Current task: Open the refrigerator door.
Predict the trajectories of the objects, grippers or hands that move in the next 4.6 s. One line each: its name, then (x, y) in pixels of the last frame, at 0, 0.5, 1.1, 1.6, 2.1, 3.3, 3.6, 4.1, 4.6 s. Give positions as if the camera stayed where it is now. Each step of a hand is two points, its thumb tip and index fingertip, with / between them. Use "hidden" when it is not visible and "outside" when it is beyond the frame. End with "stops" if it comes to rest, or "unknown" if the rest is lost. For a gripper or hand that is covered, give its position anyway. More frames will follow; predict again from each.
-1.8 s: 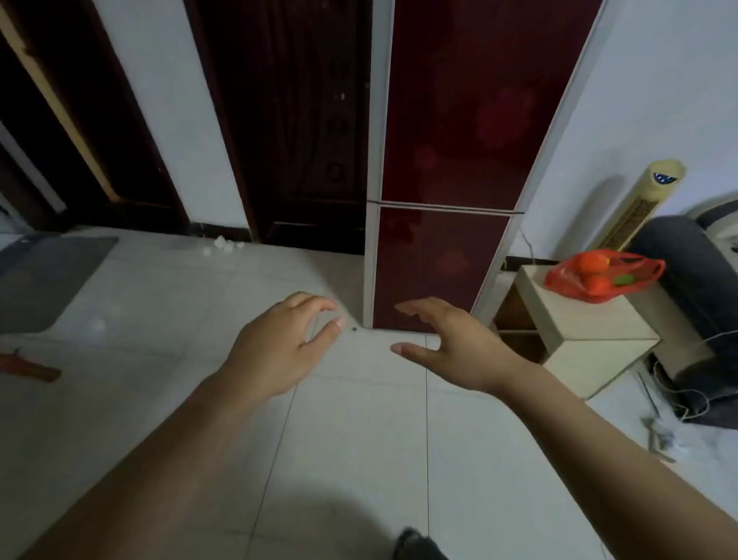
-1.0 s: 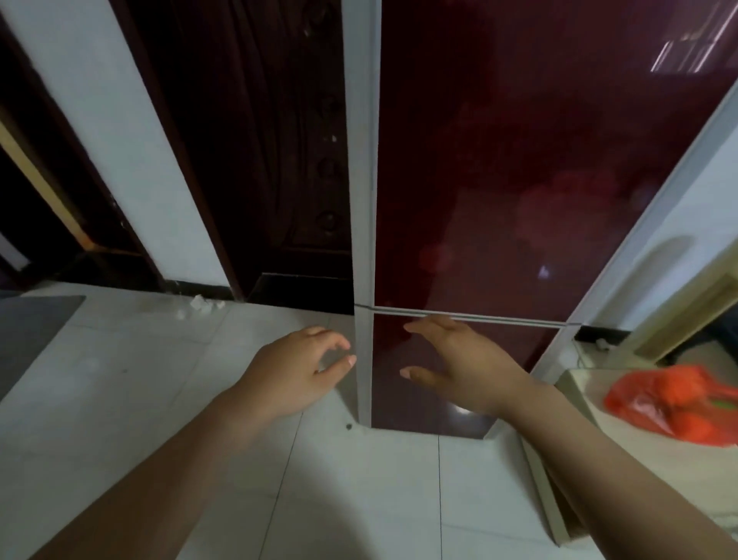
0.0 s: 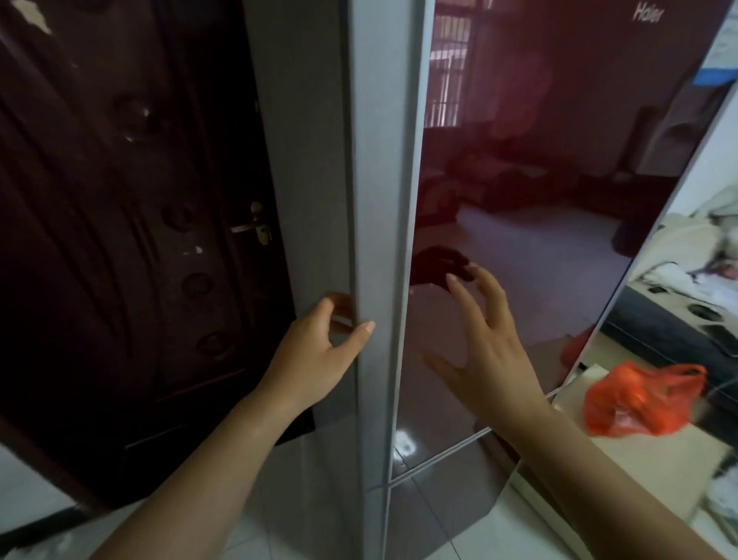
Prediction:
dark red upper refrigerator door: (519, 219) (501, 214) (491, 209) (571, 230) (692, 259) outside outside outside (728, 287)
left hand: (371, 320)/(363, 307) (378, 344)/(364, 325) (389, 338)/(371, 326) (594, 508)/(570, 507) outside outside outside outside outside
right hand: (423, 353)/(450, 275) (411, 353)/(447, 274) (442, 366)/(462, 286) (635, 510)/(637, 390) outside outside outside outside outside

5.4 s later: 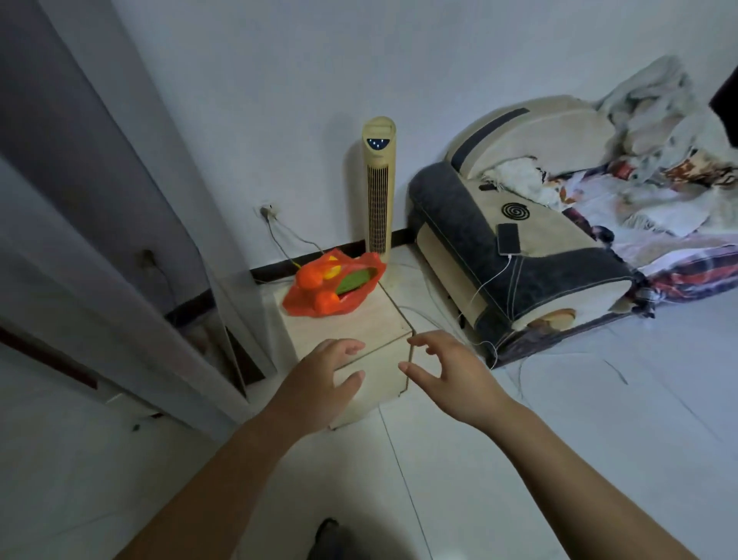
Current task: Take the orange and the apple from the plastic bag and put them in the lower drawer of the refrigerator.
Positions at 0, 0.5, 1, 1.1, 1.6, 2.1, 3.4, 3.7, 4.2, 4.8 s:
left hand: (360, 371)/(366, 343) (381, 265)/(383, 257) (345, 250)/(344, 244) (342, 255)/(342, 251) (357, 254)/(339, 254) (349, 254)/(339, 251) (318, 251)/(308, 258) (310, 259)/(298, 257) (302, 258)/(292, 266) (302, 261)/(297, 249)
right hand: (400, 361)/(405, 336) (398, 263)/(403, 257) (363, 233)/(366, 229) (362, 237)/(361, 230) (375, 251)/(361, 239) (369, 254)/(362, 252) (327, 249)/(318, 248) (321, 248)/(312, 254) (320, 257)/(309, 252) (306, 258)/(296, 264)

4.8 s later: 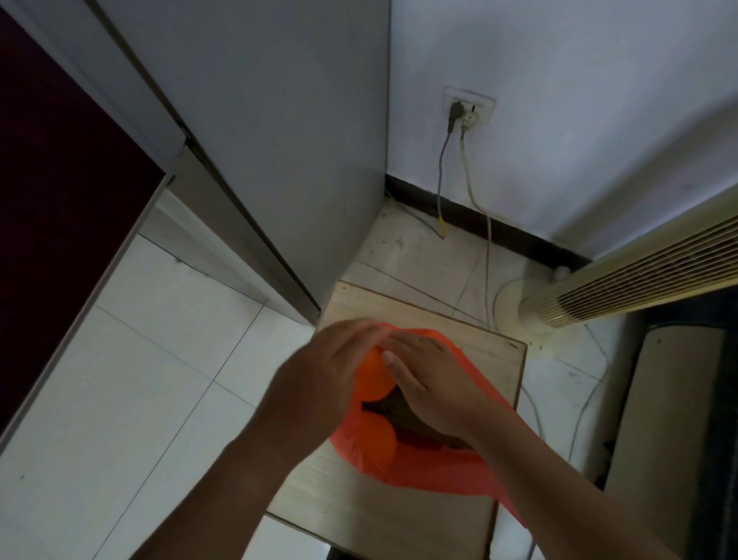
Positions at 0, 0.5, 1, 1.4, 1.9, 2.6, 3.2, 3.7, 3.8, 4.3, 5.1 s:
orange: (371, 375) (371, 364) (370, 359) (368, 354) (347, 396) outside hidden hidden hidden hidden hidden
yellow apple: (432, 371) (434, 370) (427, 379) (427, 377) (452, 413) outside outside hidden hidden hidden hidden
left hand: (365, 362)/(382, 321) (400, 398)/(364, 325) (389, 382)/(378, 333) (384, 383)/(356, 314) (375, 447)/(332, 339) outside/(190, 539) unknown
right hand: (386, 354)/(369, 329) (416, 404)/(424, 333) (414, 415)/(431, 337) (416, 413)/(440, 341) (428, 481)/(473, 385) unknown

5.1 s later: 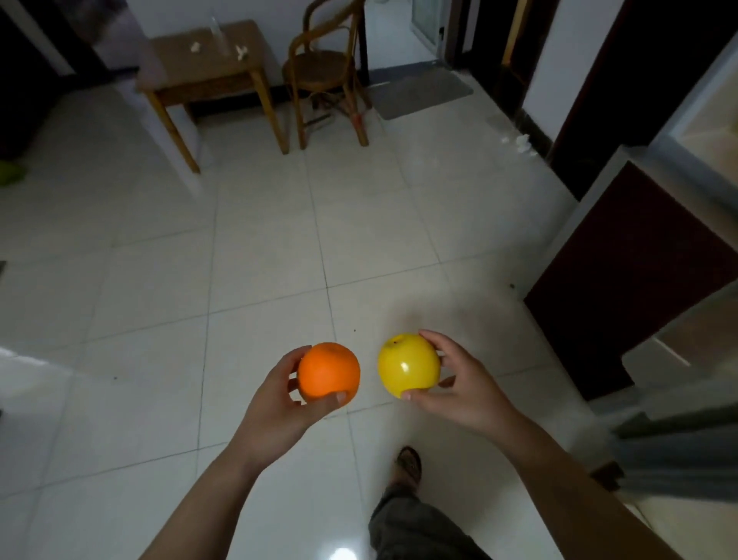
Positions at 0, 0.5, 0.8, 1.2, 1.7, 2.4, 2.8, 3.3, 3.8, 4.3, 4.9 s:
orange: (329, 373) (363, 218) (433, 146) (559, 105) (704, 96) outside outside outside outside outside outside
yellow apple: (408, 366) (419, 224) (484, 163) (602, 139) outside outside outside outside outside outside outside
left hand: (349, 396)/(316, 345) (373, 228)/(351, 199) (437, 156)/(429, 129) (558, 120)/(565, 88) (701, 106)/(711, 80) outside outside outside outside outside outside
right hand: (402, 395)/(418, 331) (412, 244)/(428, 202) (470, 179)/(502, 147) (580, 155)/(633, 132) (727, 131)/outside outside outside outside outside outside outside

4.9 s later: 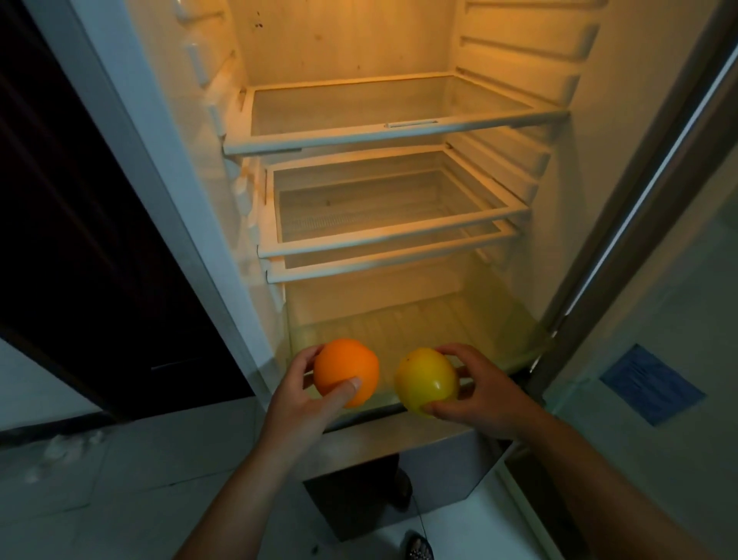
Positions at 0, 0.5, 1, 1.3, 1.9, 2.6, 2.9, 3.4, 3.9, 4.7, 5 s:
orange: (346, 372) (357, 346) (353, 360) (352, 366) (346, 362) (338, 348) (338, 348) (338, 340) (340, 335) stops
yellow apple: (426, 381) (408, 337) (388, 338) (385, 345) (384, 343) (372, 328) (370, 330) (376, 326) stops
left hand: (359, 383)/(330, 346) (373, 345)/(343, 319) (371, 360)/(343, 330) (368, 366)/(344, 332) (359, 366)/(332, 338) (348, 350)/(325, 323) (346, 349)/(330, 323) (350, 341)/(329, 316) (355, 335)/(345, 324) (343, 410)/(347, 365) (366, 485)/(377, 429)
right hand: (426, 408)/(431, 350) (403, 356)/(409, 306) (381, 350)/(387, 319) (381, 356)/(382, 315) (385, 351)/(386, 325) (368, 337)/(375, 311) (370, 345)/(378, 309) (375, 331)/(382, 312) (387, 340)/(392, 311) (382, 432)/(395, 387) (420, 536)/(431, 477)

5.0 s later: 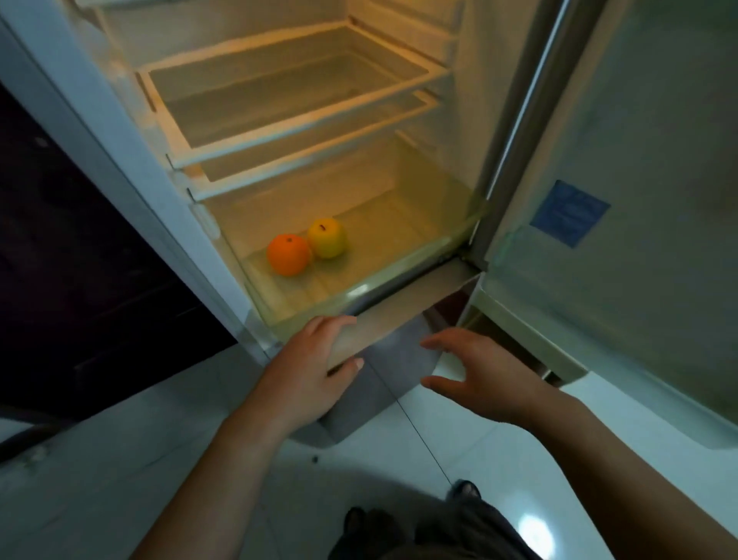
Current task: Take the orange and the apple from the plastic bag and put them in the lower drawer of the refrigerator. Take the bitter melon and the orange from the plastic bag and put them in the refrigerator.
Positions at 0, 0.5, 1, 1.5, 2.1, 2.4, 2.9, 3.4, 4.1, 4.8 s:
left hand: (364, 352)/(360, 307) (585, 450)/(561, 389) outside outside outside outside outside outside/(717, 235) (624, 252)/(607, 248) (589, 276)/(569, 280)
right hand: (420, 376)/(417, 332) (640, 486)/(618, 422) outside outside outside outside outside outside (650, 228)/(631, 222) (601, 278)/(585, 271)

